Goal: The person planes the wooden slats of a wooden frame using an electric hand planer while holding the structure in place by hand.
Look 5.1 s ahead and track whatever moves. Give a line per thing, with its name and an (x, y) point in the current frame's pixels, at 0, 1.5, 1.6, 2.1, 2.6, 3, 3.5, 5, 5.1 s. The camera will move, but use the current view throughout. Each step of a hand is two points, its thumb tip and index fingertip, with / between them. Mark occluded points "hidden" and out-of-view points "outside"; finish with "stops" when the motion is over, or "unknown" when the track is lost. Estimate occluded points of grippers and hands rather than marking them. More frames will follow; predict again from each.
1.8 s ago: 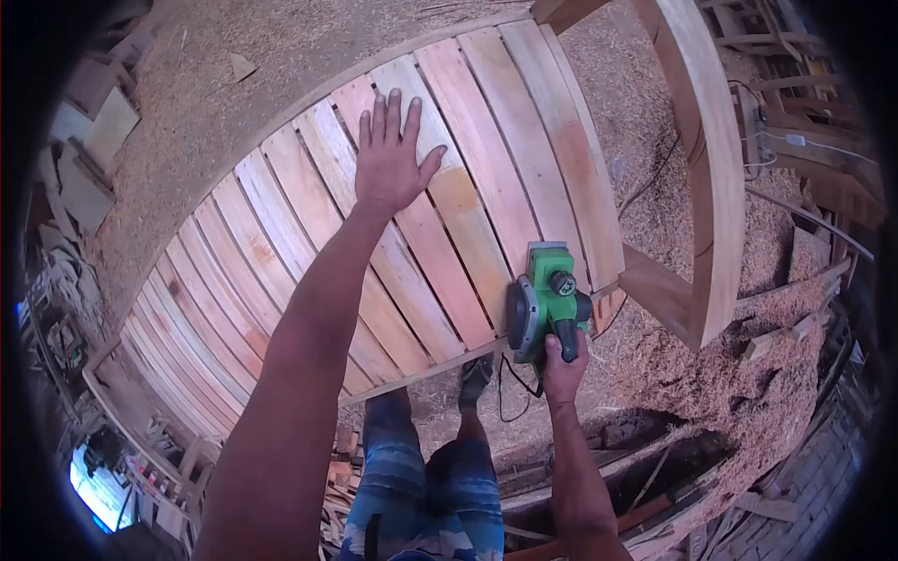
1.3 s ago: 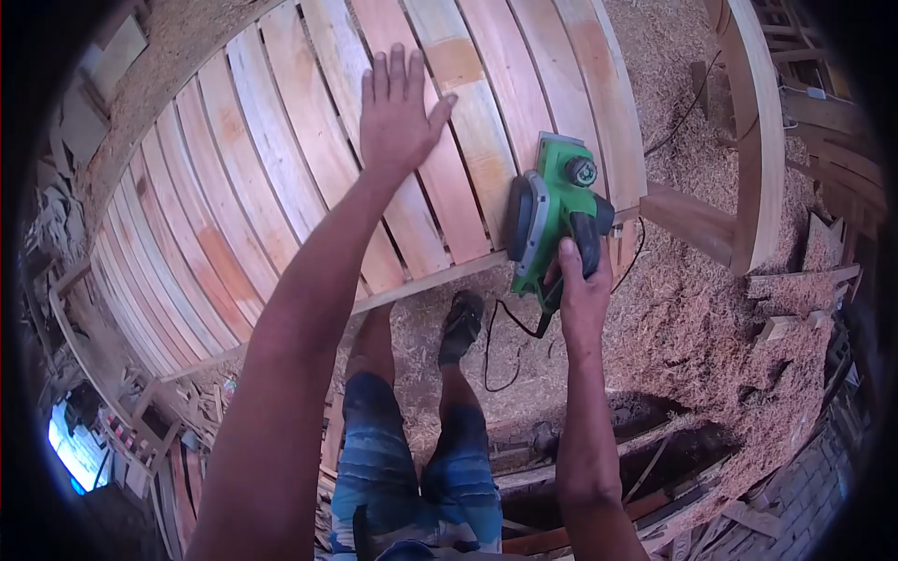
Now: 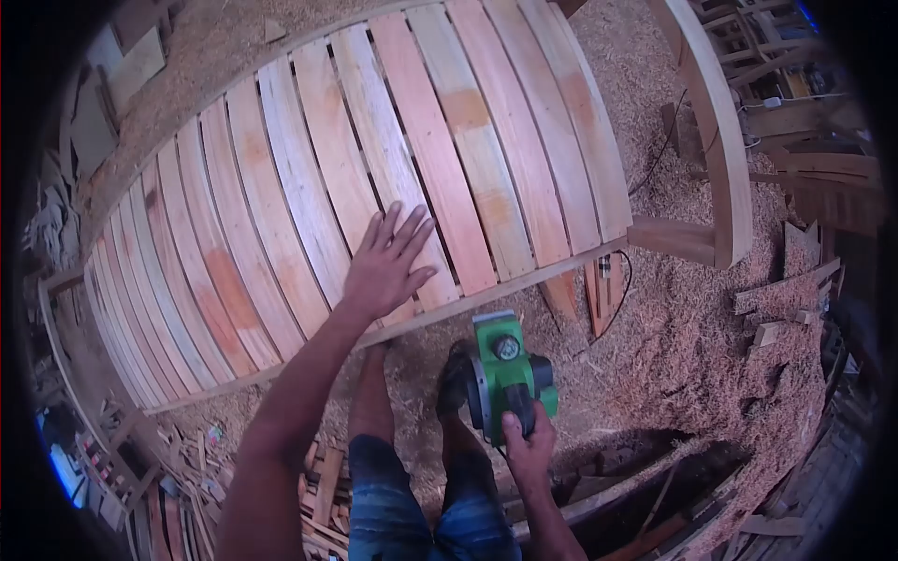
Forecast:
green electric hand planer: (508, 376) (470, 212) (457, 166) (395, 16) (436, 108) (471, 206) (412, 54) (428, 84) (417, 60)
left hand: (432, 269)/(429, 219) (359, 129)/(315, 108) stops
right hand: (505, 413)/(513, 409) (463, 251)/(487, 253) (447, 198)/(471, 206) (384, 14)/(415, 38) (426, 122)/(449, 134) (470, 246)/(485, 250) (400, 69)/(426, 85) (413, 106)/(438, 116) (403, 76)/(427, 90)

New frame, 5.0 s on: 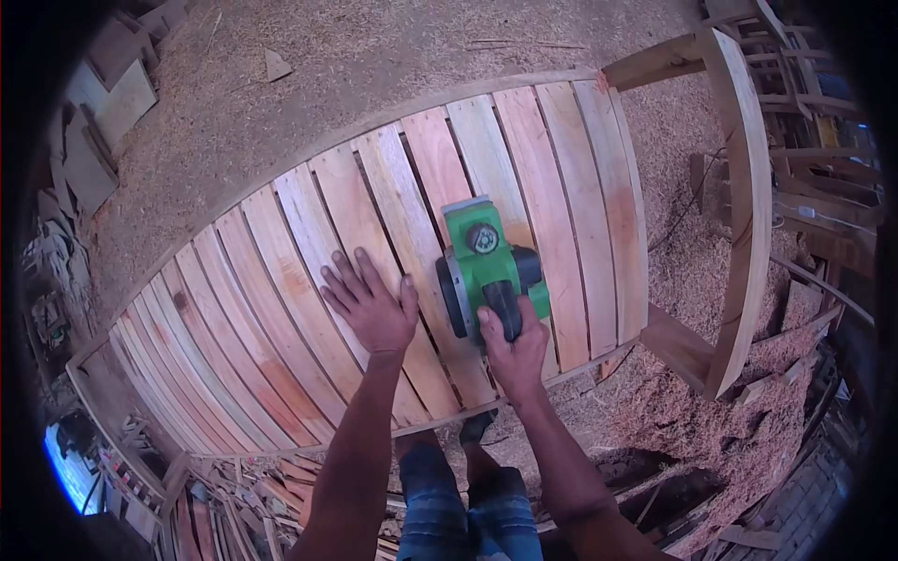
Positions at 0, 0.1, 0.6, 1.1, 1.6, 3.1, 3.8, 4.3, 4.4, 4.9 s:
green electric hand planer: (488, 269) (477, 240) (439, 145) (495, 433) (468, 381) (444, 338) (450, 312) (442, 216) (473, 283) (505, 407)
right hand: (477, 310)/(498, 311) (467, 277)/(489, 283) (410, 123)/(447, 135) (486, 467)/(501, 452) (460, 417)/(477, 412) (430, 366)/(447, 347) (418, 357)/(455, 344) (376, 227)/(420, 228) (416, 308)/(452, 303) (479, 448)/(503, 434)

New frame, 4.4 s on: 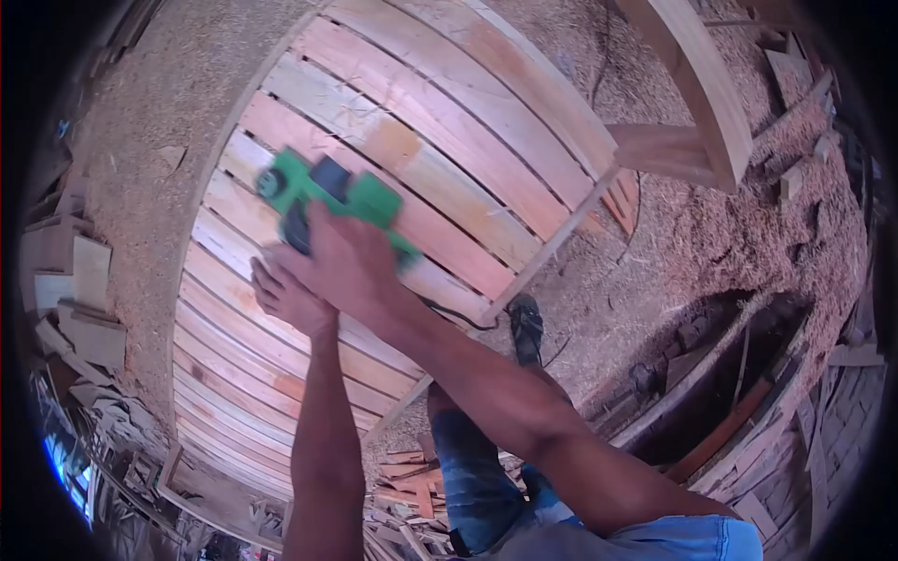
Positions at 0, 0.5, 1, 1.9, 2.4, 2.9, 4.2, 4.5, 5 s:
green electric hand planer: (323, 201) (477, 309) (284, 165) (488, 267) (343, 134) (543, 230) (300, 17) (375, 75) (483, 159)
left hand: (303, 264)/(268, 252) (302, 263)/(271, 252) (300, 264)/(260, 262) (306, 261)/(270, 252) (304, 259)/(270, 249) (307, 263)/(273, 252) (294, 175)/(257, 203) stops
right hand: (275, 255)/(320, 231) (467, 369)/(493, 340) (227, 214)/(272, 197) (476, 327)/(502, 297) (273, 172)/(319, 160) (515, 276)/(536, 251) (263, 15)/(309, 12) (364, 89)/(395, 87) (490, 205)/(514, 193)

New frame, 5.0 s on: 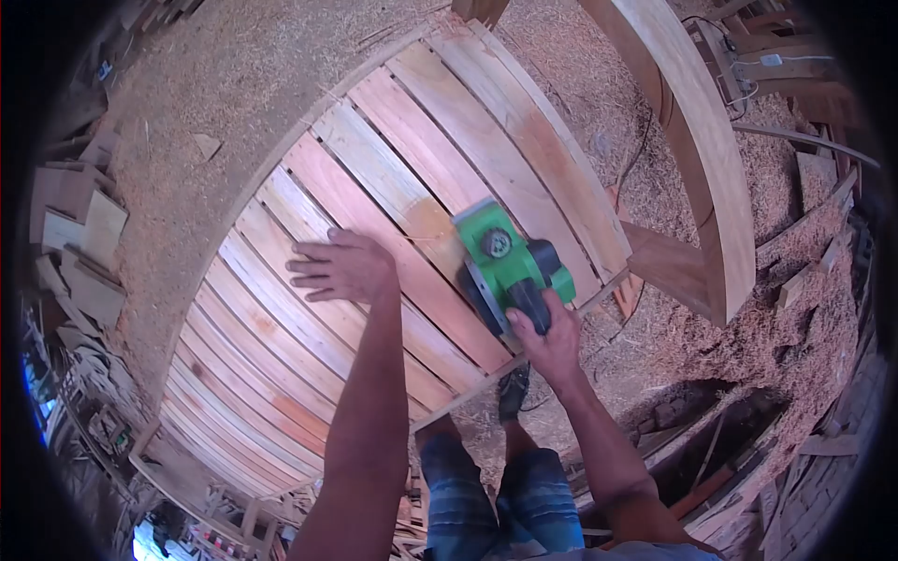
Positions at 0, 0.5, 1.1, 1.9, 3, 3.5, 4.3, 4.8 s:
green electric hand planer: (509, 269) (405, 103) (610, 320) (538, 178) (579, 215) (599, 271) (475, 85) (407, 29)
right hand: (506, 314)/(530, 305) (349, 117)/(395, 116) (602, 359)/(616, 338) (530, 209)/(552, 200) (554, 245)/(567, 230) (594, 315)/(609, 299) (456, 99)/(488, 110) (375, 21)/(416, 37)

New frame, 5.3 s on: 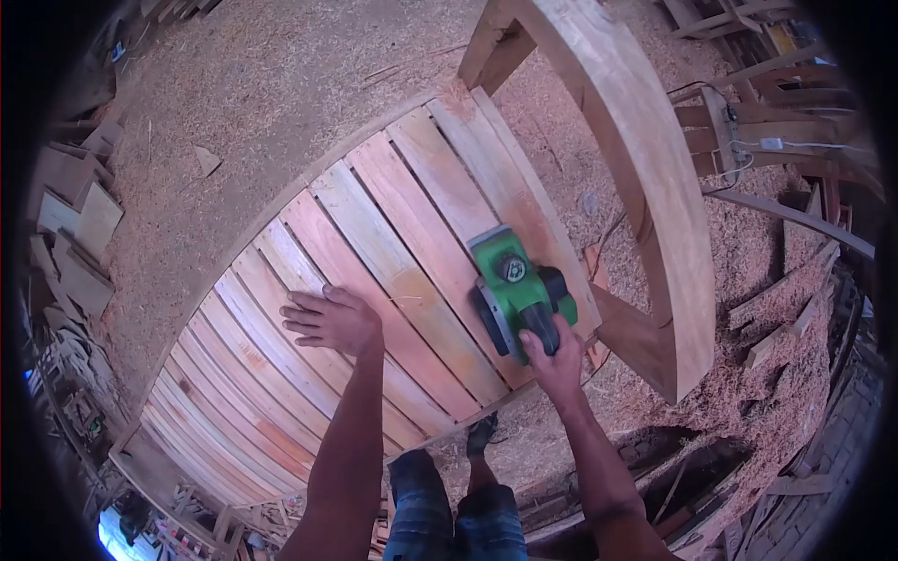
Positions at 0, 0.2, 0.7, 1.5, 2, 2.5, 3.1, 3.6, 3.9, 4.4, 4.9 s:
green electric hand planer: (519, 292) (493, 244) (426, 113) (578, 387) (561, 300) (476, 180) (588, 387) (548, 313) (503, 236) (409, 110) (481, 286)
right hand: (518, 336)/(535, 327) (488, 279)/(511, 277) (388, 111)/(426, 123) (566, 424)/(582, 408) (533, 327)/(546, 320) (421, 156)/(444, 164) (578, 424)/(592, 405) (531, 352)/(550, 337) (479, 265)/(506, 262) (376, 101)/(414, 112) (480, 321)/(492, 324)

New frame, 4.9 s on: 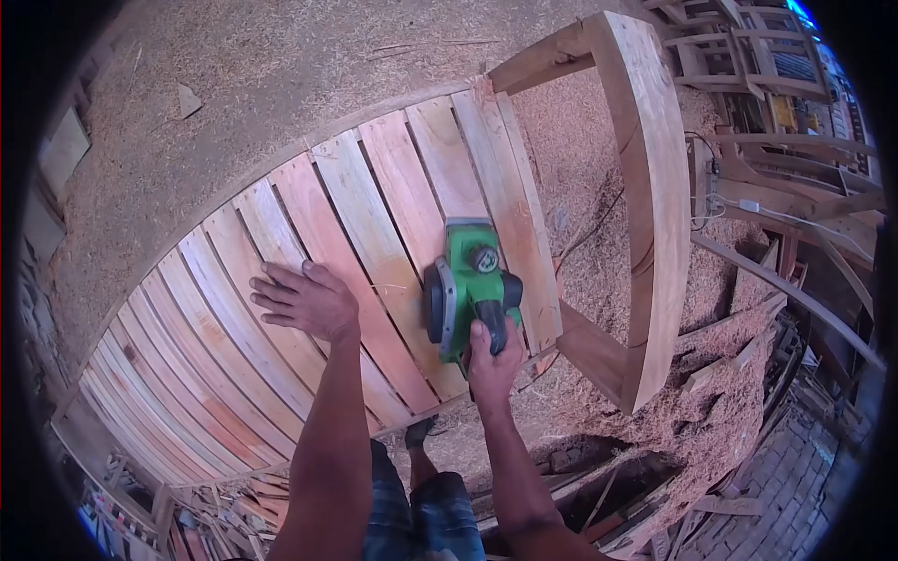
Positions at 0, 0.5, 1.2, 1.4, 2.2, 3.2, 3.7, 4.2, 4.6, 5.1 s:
green electric hand planer: (477, 288) (456, 146) (487, 391) (490, 410) (444, 266) (504, 397) (460, 293) (495, 334) (512, 399) (482, 285)
right hand: (473, 321)/(480, 324) (457, 142)/(464, 161) (481, 424)/(493, 411) (482, 446)/(495, 432) (411, 294)/(439, 291) (490, 434)/(507, 418) (423, 326)/(448, 311) (461, 362)/(476, 343) (501, 437)/(515, 421) (448, 313)/(468, 301)

